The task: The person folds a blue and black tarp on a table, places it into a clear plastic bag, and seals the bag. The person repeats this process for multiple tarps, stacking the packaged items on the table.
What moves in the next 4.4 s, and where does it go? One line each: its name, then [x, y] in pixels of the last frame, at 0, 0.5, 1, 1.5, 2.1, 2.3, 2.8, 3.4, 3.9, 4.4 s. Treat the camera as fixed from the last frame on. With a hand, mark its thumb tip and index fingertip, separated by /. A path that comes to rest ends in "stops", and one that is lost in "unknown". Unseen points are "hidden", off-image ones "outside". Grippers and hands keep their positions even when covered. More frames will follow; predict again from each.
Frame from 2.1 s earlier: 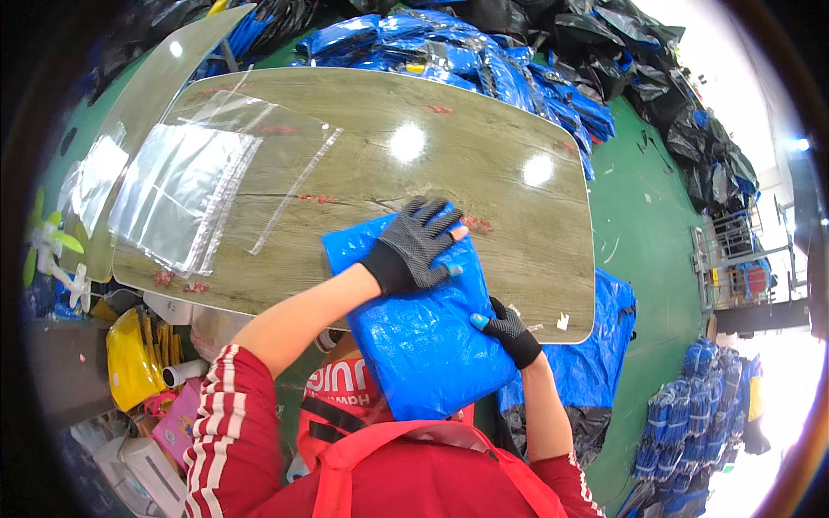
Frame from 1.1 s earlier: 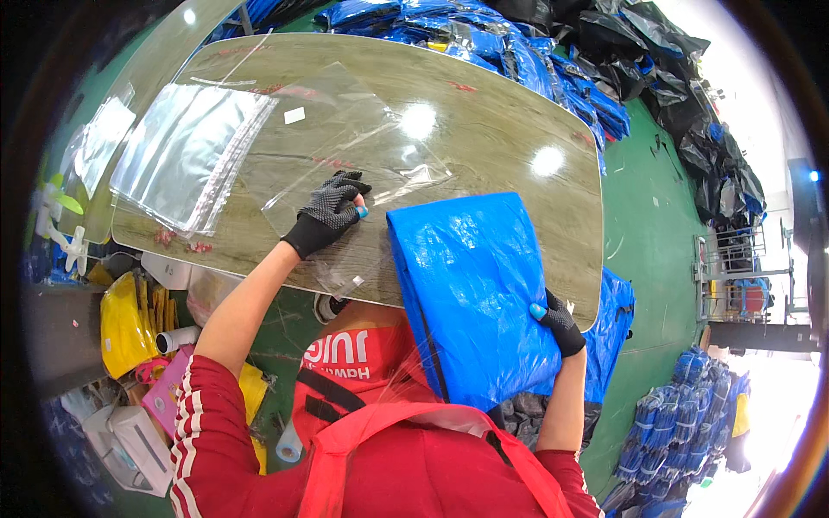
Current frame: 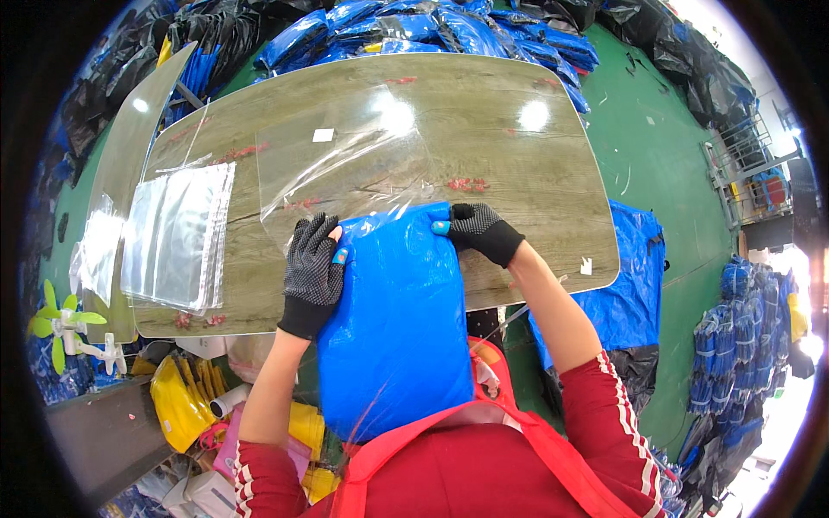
folded blue and black tarp: [392, 317] [383, 321] [384, 320] [418, 327] [428, 327] [423, 327] [436, 324] [438, 324] [444, 330] [445, 338]
clear plastic bag: [343, 162] [372, 159] [387, 180] [421, 199] [422, 194] [421, 202] [445, 200] [447, 207] [471, 235] [495, 287]
left hand: [339, 250]/[339, 224] [302, 237]/[295, 229] [312, 256]/[315, 244] [356, 290]/[347, 296] [369, 331]/[363, 312] [311, 274]/[315, 265] [378, 333]/[362, 329] [383, 281]/[375, 265] [386, 296]/[389, 274] [392, 348]/[380, 305]
right hand: [435, 224]/[436, 230] [451, 248]/[454, 255] [427, 288]/[429, 250] [476, 278]/[488, 305] [473, 282]/[466, 253] [479, 284]/[473, 245] [492, 321]/[483, 295] [485, 261]/[479, 253] [507, 291]/[502, 275] [492, 392]/[498, 332]

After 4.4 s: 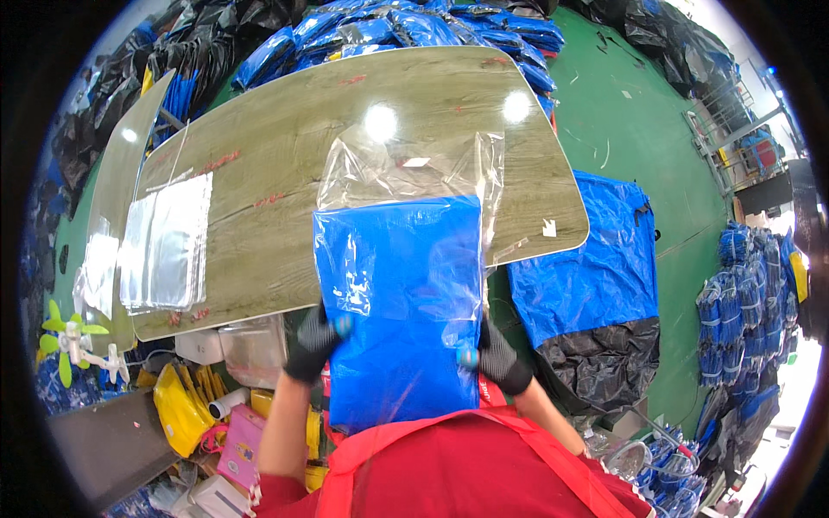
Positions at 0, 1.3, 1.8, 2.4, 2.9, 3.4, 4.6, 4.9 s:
folded blue and black tarp: [402, 308] [427, 305] [410, 309] [399, 308] [391, 305] [396, 219] [390, 157] [394, 106]
clear plastic bag: [407, 233] [417, 248] [403, 268] [398, 286] [392, 298] [394, 216] [389, 171] [393, 120]
left hand: [349, 320]/[342, 284] [348, 333]/[344, 298] [350, 327]/[349, 297] [328, 297]/[339, 276] [352, 370]/[348, 331] [390, 310]/[376, 286] [211, 153]/[238, 106] [215, 76]/[245, 51]
right hand: [451, 359]/[459, 301] [470, 311]/[460, 279] [477, 290]/[465, 262] [455, 291]/[451, 265] [452, 338]/[458, 301] [478, 280]/[489, 233] [545, 92]/[518, 80] [557, 38]/[544, 20]

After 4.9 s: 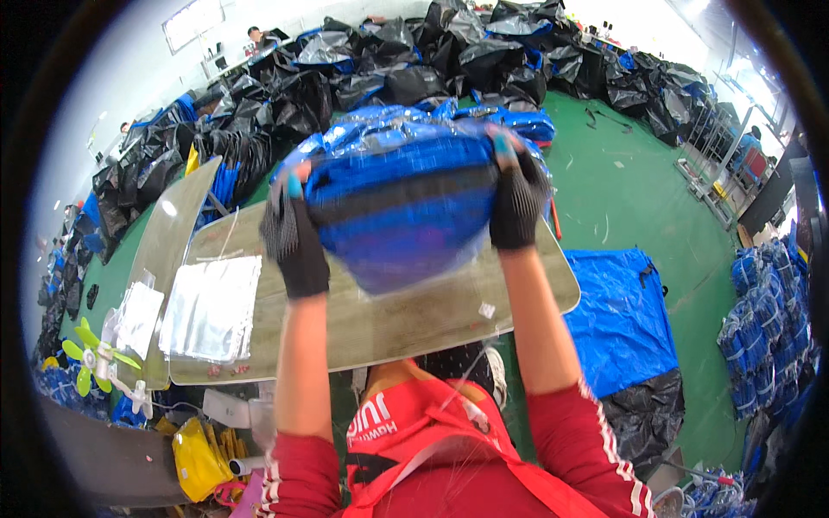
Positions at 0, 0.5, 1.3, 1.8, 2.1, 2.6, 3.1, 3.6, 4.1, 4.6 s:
folded blue and black tarp: [402, 207] [415, 234] [429, 357] [427, 352] [426, 355] [424, 346] [425, 347] [428, 337] [423, 337] [421, 354]
clear plastic bag: [402, 216] [414, 229] [428, 347] [426, 342] [425, 345] [423, 340] [424, 340] [426, 331] [423, 335] [421, 351]
thin adhesive backing strip: hidden hidden [419, 263] [416, 261] [416, 261] [521, 215] hidden hidden hidden hidden
left hand: [298, 180]/[311, 165] [267, 161]/[278, 159] [360, 274]/[367, 277] [361, 269]/[370, 275] [364, 275]/[369, 276] [416, 320]/[421, 292] [436, 311]/[450, 283] [432, 302]/[449, 281] [398, 301]/[395, 280] [387, 307]/[386, 290]
right hand: [496, 145]/[490, 132] [540, 121]/[529, 122] [383, 269]/[383, 265] [374, 276]/[370, 269] [381, 271]/[386, 262] [564, 180]/[561, 182] [457, 249]/[450, 254] [460, 245]/[451, 251] [455, 297]/[451, 280] [407, 278]/[405, 270]

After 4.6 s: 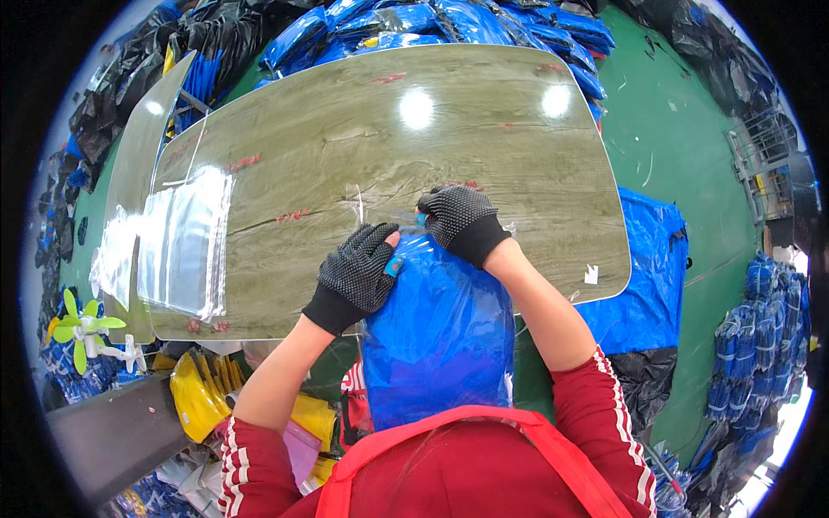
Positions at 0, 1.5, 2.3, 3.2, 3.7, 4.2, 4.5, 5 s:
folded blue and black tarp: [435, 330] [413, 318] hidden hidden hidden hidden hidden hidden
clear plastic bag: [435, 326] [414, 313] hidden hidden hidden hidden hidden hidden
blue and black tarp with strap: [632, 311] [632, 311] [707, 303] [425, 280] [379, 253] [394, 264] [411, 237] [406, 229]
left hand: [396, 264]/[395, 236] [347, 298]/[348, 280] [446, 100]/[483, 128] [309, 201]/[299, 176] [138, 269]/[127, 260] [267, 240]/[265, 204] [452, 216]/[446, 168] [510, 236]/[511, 192]
right hand: [426, 220]/[424, 206] [582, 317]/[591, 311] [707, 286]/[709, 251] [629, 283]/[632, 264] [649, 261]/[652, 267] [640, 166]/[652, 177] [645, 112]/[657, 107] [661, 209]/[672, 161]

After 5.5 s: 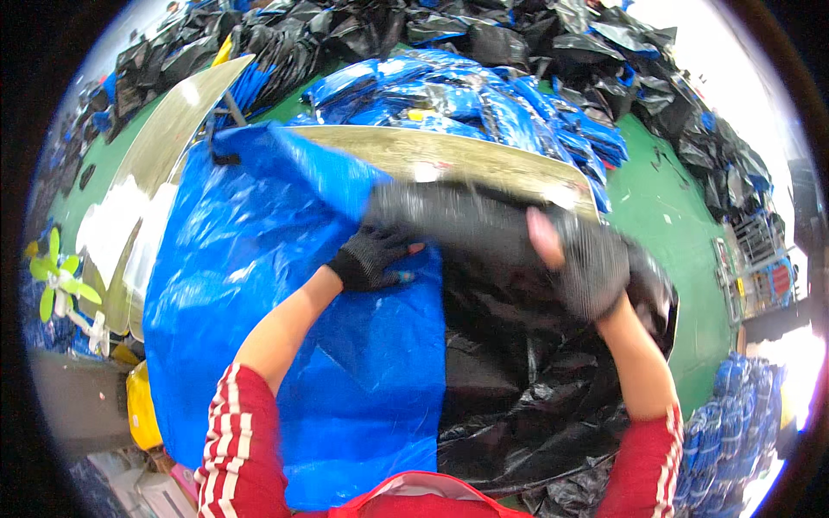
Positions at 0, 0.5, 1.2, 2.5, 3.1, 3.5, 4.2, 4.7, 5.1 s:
blue and black tarp with strap: [395, 330] [397, 360] [360, 364] [403, 332] [316, 330] [385, 311] [442, 333] [459, 335] [390, 337]
left hand: [405, 281]/[417, 248] [128, 220]/[127, 217] [192, 263]/[179, 243] [356, 381]/[383, 374] [119, 332]/[123, 325] [273, 294]/[259, 257] [420, 326]/[446, 312] [442, 395]/[474, 390] [193, 336]/[206, 329]
right hand: [546, 250]/[540, 226] [531, 345]/[524, 343] [547, 304]/[560, 269] [513, 317]/[517, 314] [529, 307]/[543, 310] [512, 313]/[531, 312] [535, 401]/[534, 384] [536, 307]/[550, 302] [563, 299]/[577, 296]

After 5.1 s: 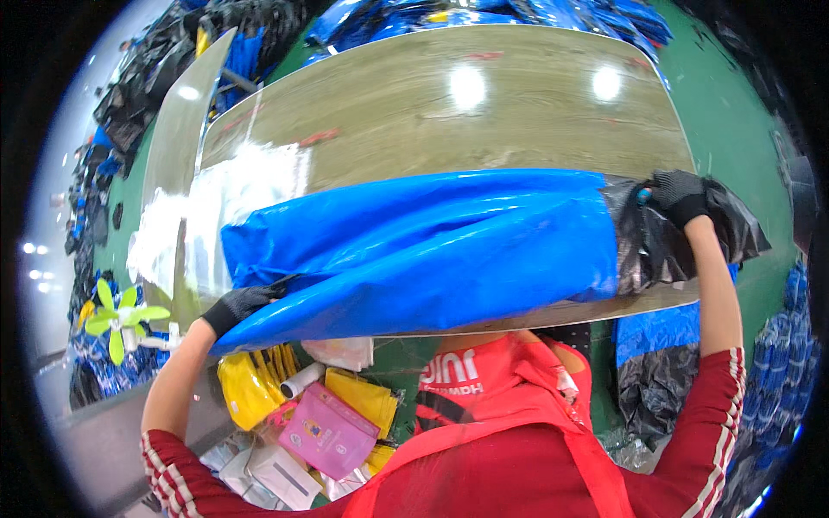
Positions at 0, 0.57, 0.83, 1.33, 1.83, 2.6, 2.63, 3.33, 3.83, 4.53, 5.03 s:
blue and black tarp with strap: [479, 253] [467, 257] [460, 253] [494, 250] [510, 244] [570, 252] [573, 250] [582, 247] [485, 260] [417, 259] [403, 251]
left hand: [269, 306]/[281, 295] [255, 294]/[261, 278] [243, 285]/[248, 270] [252, 246]/[229, 228] [319, 217]/[307, 181] [577, 254]/[576, 206] [587, 267]/[589, 216] [605, 288]/[623, 215] [579, 388]/[598, 354] [333, 234]/[309, 214] [180, 266]/[194, 252]
right hand: [649, 188]/[661, 185] [671, 209]/[678, 207] [676, 207]/[685, 205] [679, 219]/[687, 200] [617, 247]/[619, 205] [627, 246]/[632, 206] [639, 247]/[645, 210] [689, 293]/[706, 285] [550, 294]/[557, 253] [451, 256]/[466, 193] [407, 225]/[414, 201]

